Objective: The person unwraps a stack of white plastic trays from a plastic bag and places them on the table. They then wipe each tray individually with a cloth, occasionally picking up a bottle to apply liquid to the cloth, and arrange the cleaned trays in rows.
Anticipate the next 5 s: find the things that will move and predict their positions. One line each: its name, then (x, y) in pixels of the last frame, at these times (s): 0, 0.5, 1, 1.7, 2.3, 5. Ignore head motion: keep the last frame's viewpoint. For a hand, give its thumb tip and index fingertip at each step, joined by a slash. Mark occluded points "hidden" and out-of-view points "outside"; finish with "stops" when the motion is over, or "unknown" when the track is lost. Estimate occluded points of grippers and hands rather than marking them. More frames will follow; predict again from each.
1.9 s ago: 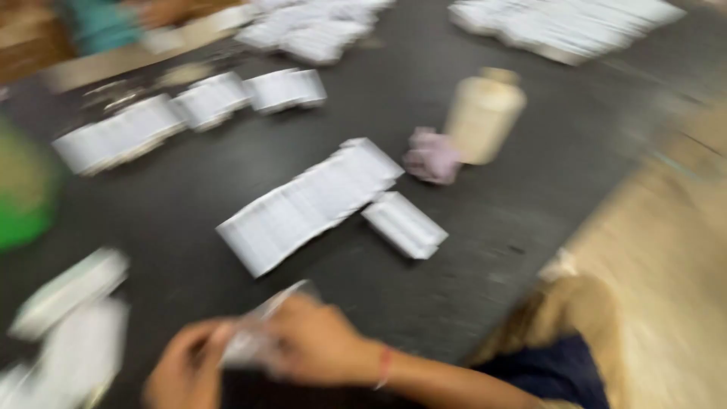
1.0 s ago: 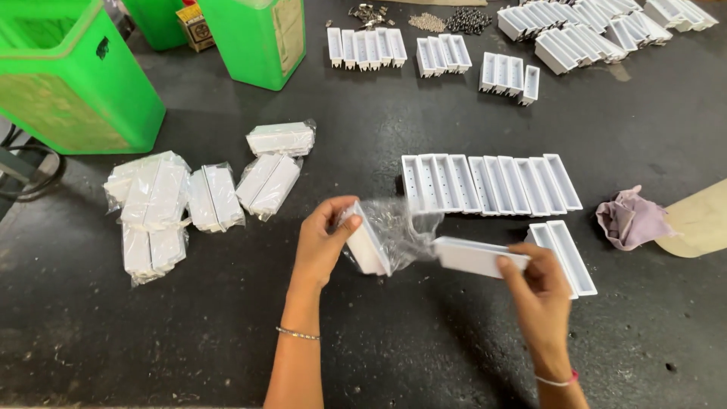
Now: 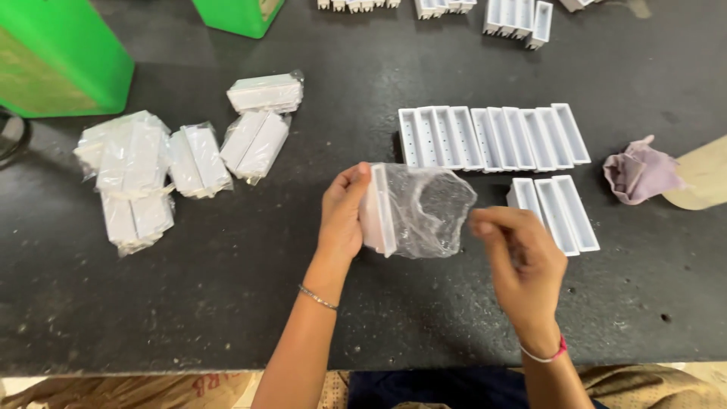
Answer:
clear plastic bag: (420, 211) (427, 227) (390, 214) (386, 230) (409, 174) hidden
white plastic tray: (378, 210) (396, 224) (418, 225) (508, 196) stops
plastic-wrapped pack of white trays: (253, 144) (253, 144) (253, 144) (253, 144) (253, 144) (346, 143)
left hand: (362, 169)/(369, 170) (390, 181)/(395, 184) (355, 176)/(350, 178) (358, 170)/(351, 172) (392, 183)/(393, 170) (360, 160)/(329, 146)
right hand: (484, 227)/(481, 215) (397, 230)/(405, 203) (422, 226)/(429, 208) (458, 197)/(481, 161) (418, 168)/(409, 148) unknown

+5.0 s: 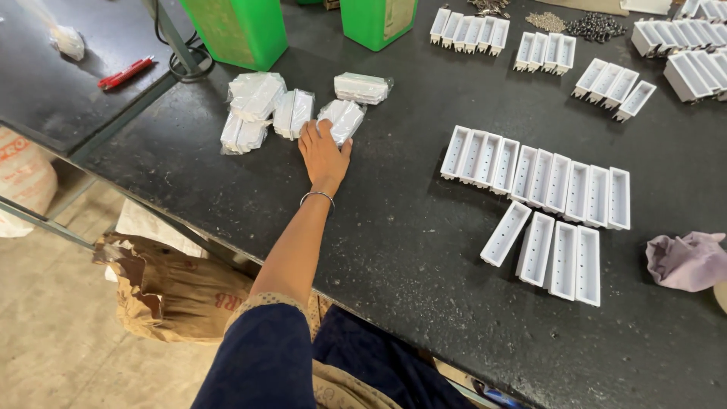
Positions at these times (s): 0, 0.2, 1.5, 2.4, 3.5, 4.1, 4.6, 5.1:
plastic-wrapped pack of white trays: (341, 120) (327, 112) (269, 59) (268, 57) (299, 80) stops
left hand: (350, 139)/(329, 118) (340, 129)/(316, 111) (288, 75)/(267, 56) (287, 70)/(269, 54) (374, 169)/(403, 148) unknown

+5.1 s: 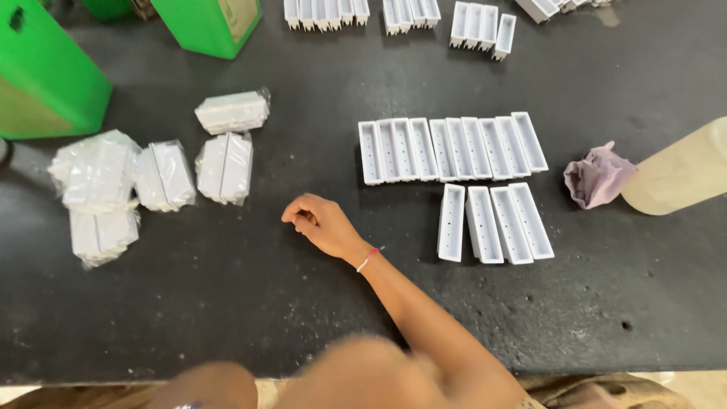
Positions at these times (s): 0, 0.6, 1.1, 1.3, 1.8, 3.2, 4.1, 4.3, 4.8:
lilac cloth: (598, 176) (598, 176) (598, 176) (598, 176) (553, 172) (370, 195) (377, 215) (379, 206) (341, 205)
plastic-wrapped pack of white trays: (225, 168) (225, 152) (233, 161) (206, 161) (196, 168) (194, 175) stops
left hand: outside/(485, 385) (257, 166)/(202, 146) (257, 185)/(214, 154) (235, 180)/(191, 159) (227, 169)/(209, 150) (342, 182)/(342, 183) (343, 187)/(346, 181) (351, 195)/(364, 182) (306, 174)/(353, 173)
right hand: (296, 217)/(289, 218) (294, 211)/(287, 210) (273, 216)/(263, 212) (261, 226)/(250, 224) (542, 165)/(562, 149) (368, 186)/(373, 166) (385, 193)/(376, 179) (374, 194)/(378, 176) (327, 232)/(323, 191)

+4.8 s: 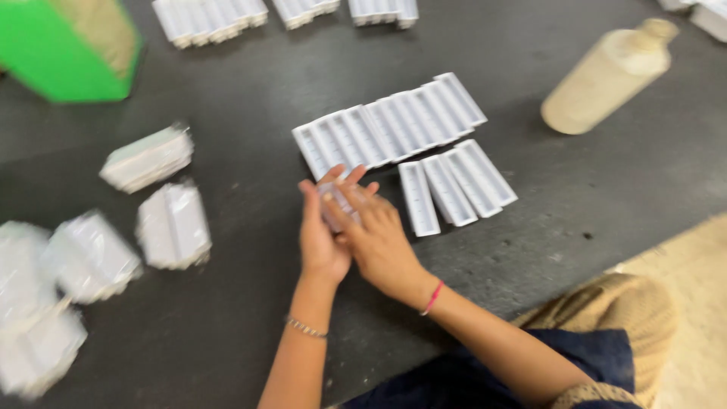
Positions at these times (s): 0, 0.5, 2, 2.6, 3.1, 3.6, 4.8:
white plastic tray: (418, 198) (418, 198) (418, 198) (418, 198) (418, 198) (418, 198) (318, 200)
lilac cloth: (337, 207) (638, 5) (704, 42) (695, 167) (689, 106) (681, 32) (368, 159)
translucent plastic bottle: (605, 80) (605, 80) (640, 98) outside (689, 93) (598, 92) (598, 92)
left hand: (302, 186)/(345, 169) (310, 185)/(351, 164) (334, 196)/(365, 199) (342, 198)/(366, 202) (361, 203)/(375, 202) (449, 243)/(406, 184) (291, 169)/(315, 172)
right hand: (345, 237)/(329, 197) (650, 34)/(635, 20) (692, 38)/(718, 37) outside/(720, 133) unknown

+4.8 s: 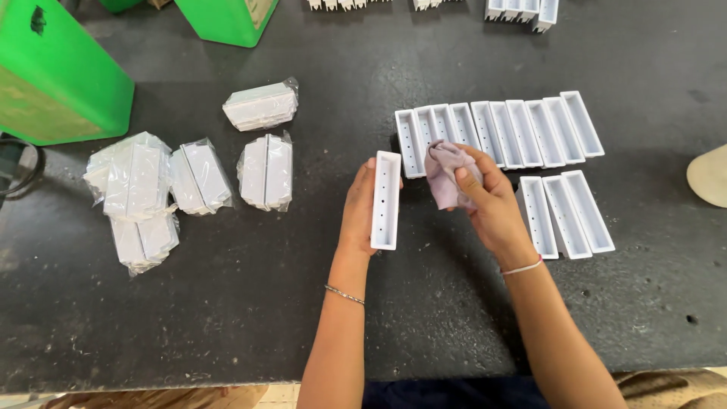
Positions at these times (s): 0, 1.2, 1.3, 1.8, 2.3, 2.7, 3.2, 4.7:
white plastic tray: (386, 200) (421, 231) (430, 232) (354, 195) (395, 211) (378, 202) (362, 193) (366, 204)
white plastic tray: (408, 143) (408, 143) (408, 143) (408, 143) (408, 143) (408, 143) (408, 143) (428, 171)
lilac cloth: (449, 174) (431, 188) (442, 185) (379, 285) (387, 226) (382, 254) (491, 170) (515, 161)
left hand: (370, 162)/(391, 171) (403, 181)/(419, 175) (410, 184)/(427, 177) (325, 162)/(344, 163) (373, 171)/(388, 173) (348, 165)/(366, 166) (333, 160)/(350, 155) (409, 188)/(389, 179)
right hand: (464, 169)/(452, 150) (450, 211)/(429, 200) (461, 206)/(439, 190) (404, 275)/(379, 278) (422, 236)/(396, 226) (411, 254)/(388, 247) (493, 171)/(496, 153) (517, 162)/(523, 143)

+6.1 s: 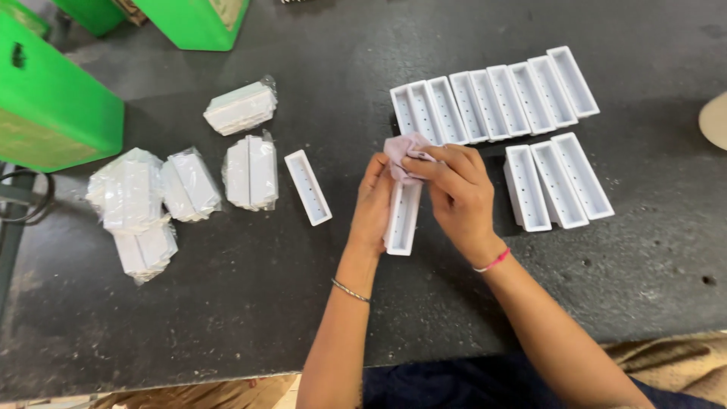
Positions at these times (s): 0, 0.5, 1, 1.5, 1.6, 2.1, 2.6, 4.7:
white plastic tray: (403, 210) (343, 181) (352, 180) (378, 196) (357, 188) (363, 184) (355, 179) hidden
lilac cloth: (408, 156) (365, 261) (352, 224) (373, 202) (362, 240) (420, 165) (432, 156) (481, 120)
left hand: (387, 164)/(399, 161) (314, 152)/(330, 151) (327, 153)/(341, 153) (357, 161)/(369, 161) (331, 152)/(347, 153) (360, 162)/(350, 151) (345, 158)/(332, 132) unknown
right hand: (430, 179)/(407, 164) (394, 250)/(370, 256) (378, 233)/(358, 225) (404, 208)/(382, 205) (391, 238)/(369, 240) (435, 168)/(426, 150) (439, 162)/(433, 141) (484, 129)/(491, 105)

